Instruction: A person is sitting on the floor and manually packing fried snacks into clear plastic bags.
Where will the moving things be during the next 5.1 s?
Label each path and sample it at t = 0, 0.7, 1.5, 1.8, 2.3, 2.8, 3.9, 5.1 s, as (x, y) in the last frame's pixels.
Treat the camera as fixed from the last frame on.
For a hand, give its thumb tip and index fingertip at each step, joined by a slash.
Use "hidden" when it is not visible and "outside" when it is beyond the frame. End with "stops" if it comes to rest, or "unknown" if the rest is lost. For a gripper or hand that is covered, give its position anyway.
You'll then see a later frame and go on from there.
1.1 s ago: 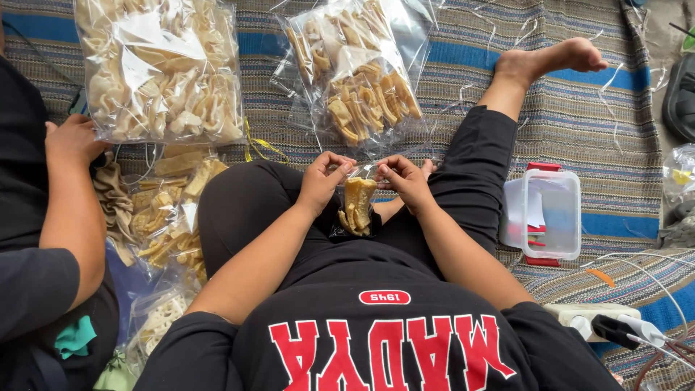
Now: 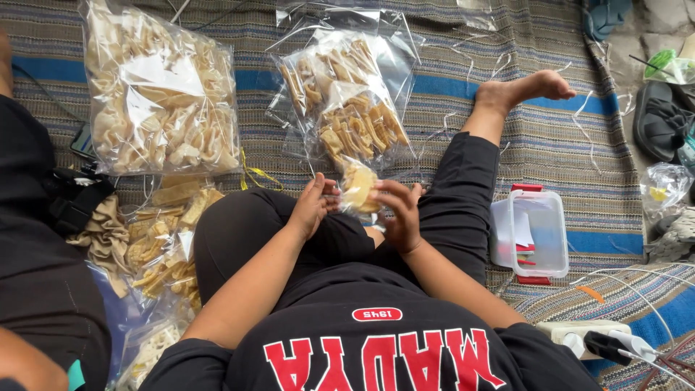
small clear bag of fried snacks: (358, 188) (362, 200) (361, 209) (361, 213) (333, 180) (330, 178) (339, 184) (334, 182)
left hand: (319, 174)/(333, 183) (360, 211)/(351, 183) (366, 222)/(360, 197) (365, 221)/(363, 196) (337, 183)/(325, 168) (314, 168)/(313, 167) (327, 175)/(325, 165) (325, 171)/(318, 162)
right hand: (370, 204)/(372, 195) (365, 197)/(368, 175) (368, 193)/(375, 189) (380, 184)/(381, 174) (372, 185)/(362, 186) (367, 189)/(367, 189) (356, 214)/(354, 190) (365, 187)/(368, 189)

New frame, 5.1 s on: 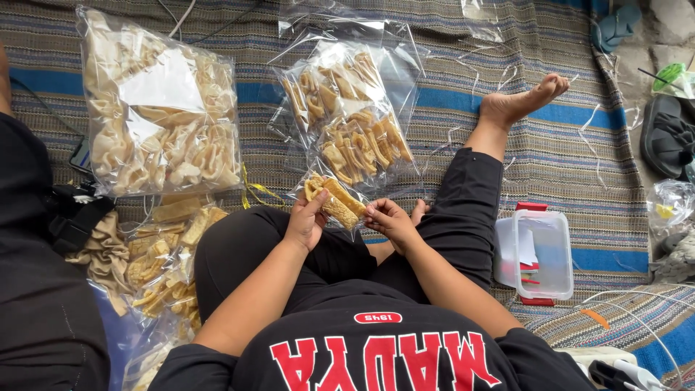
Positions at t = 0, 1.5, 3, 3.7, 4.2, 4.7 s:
left hand: (326, 190)/(318, 180) (331, 195)/(331, 185) (331, 193)/(328, 181) (337, 198)/(332, 183) (329, 192)/(333, 186) (329, 195)/(323, 186)
right hand: (366, 207)/(369, 208) (359, 216)/(359, 197) (359, 220)/(361, 197) (359, 216)/(359, 195) (350, 233)/(342, 212) (369, 205)/(359, 199)

